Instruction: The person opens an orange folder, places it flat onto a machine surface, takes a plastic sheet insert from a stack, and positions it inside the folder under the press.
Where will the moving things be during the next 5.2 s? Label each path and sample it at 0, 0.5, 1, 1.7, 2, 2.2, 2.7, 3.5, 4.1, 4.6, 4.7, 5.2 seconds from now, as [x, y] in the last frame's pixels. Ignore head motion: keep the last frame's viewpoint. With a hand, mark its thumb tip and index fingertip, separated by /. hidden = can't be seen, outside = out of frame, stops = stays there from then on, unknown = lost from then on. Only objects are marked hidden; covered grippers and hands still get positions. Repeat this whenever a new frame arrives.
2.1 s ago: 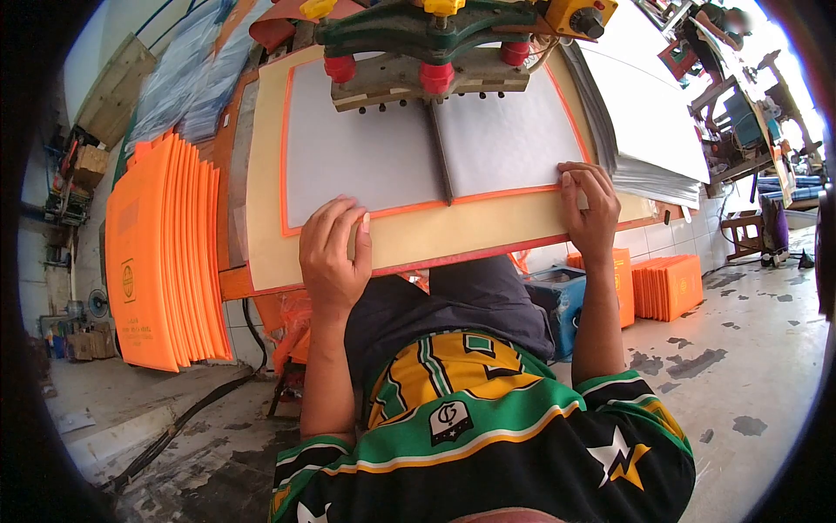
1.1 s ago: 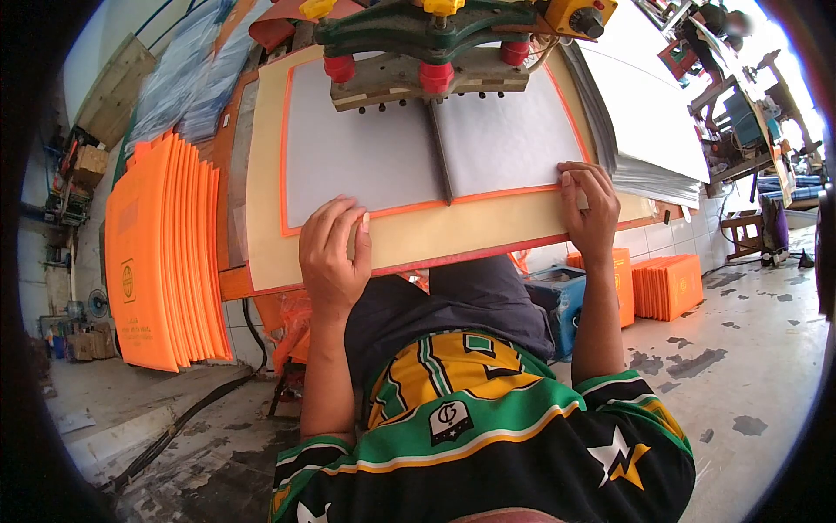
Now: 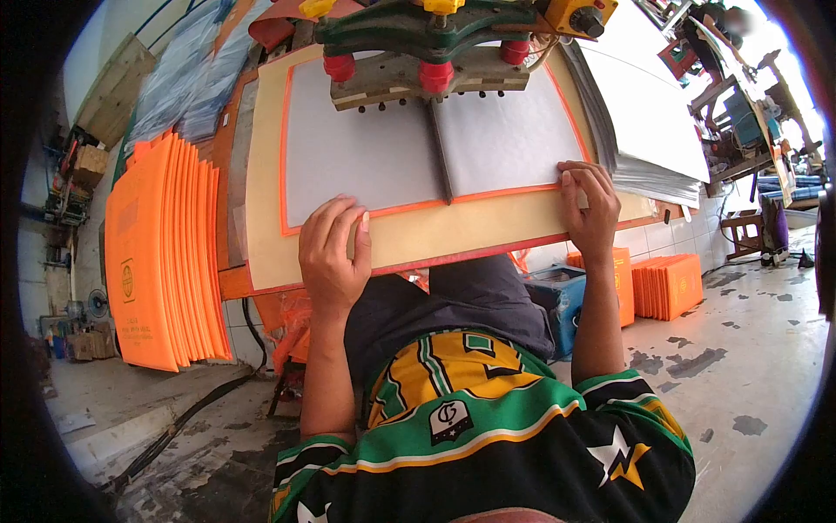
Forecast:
left hand: [360, 219]/[358, 209] [361, 220]/[358, 208] [361, 218]/[356, 209] [361, 220]/[357, 210] [361, 221]/[358, 209] [361, 219]/[358, 209] [360, 220]/[357, 209] [360, 219]/[358, 208] [358, 220]/[357, 209] [360, 219]/[358, 209] [360, 218]/[358, 208] [381, 224]/[366, 179]

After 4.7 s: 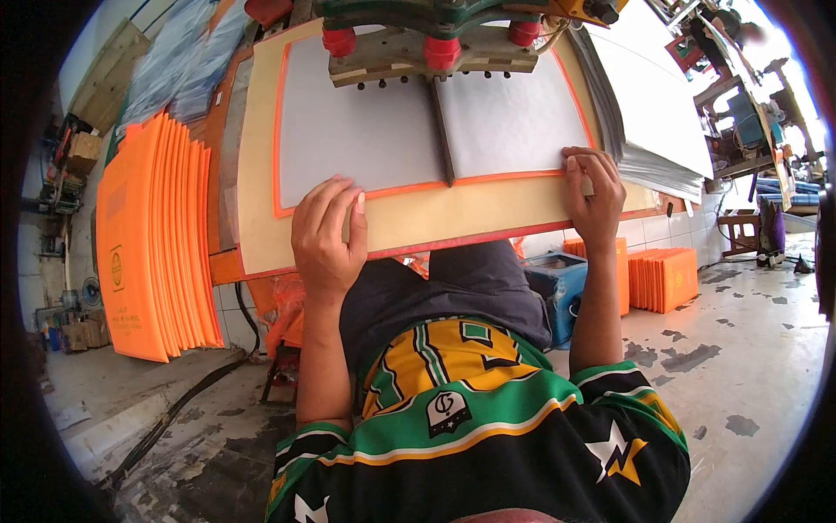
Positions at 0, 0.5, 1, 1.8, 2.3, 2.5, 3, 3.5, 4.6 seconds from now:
left hand: [357, 200]/[355, 189] [379, 205]/[364, 159] [388, 195]/[380, 156] [391, 154]/[382, 114] [328, 161]/[313, 126] [327, 162]/[313, 126] [325, 162]/[310, 130] stops
right hand: [573, 159]/[570, 160] [568, 162]/[570, 157] [531, 165]/[534, 141] [491, 141]/[497, 99] [531, 135]/[543, 99] [531, 135]/[543, 98] [536, 135]/[549, 105] stops

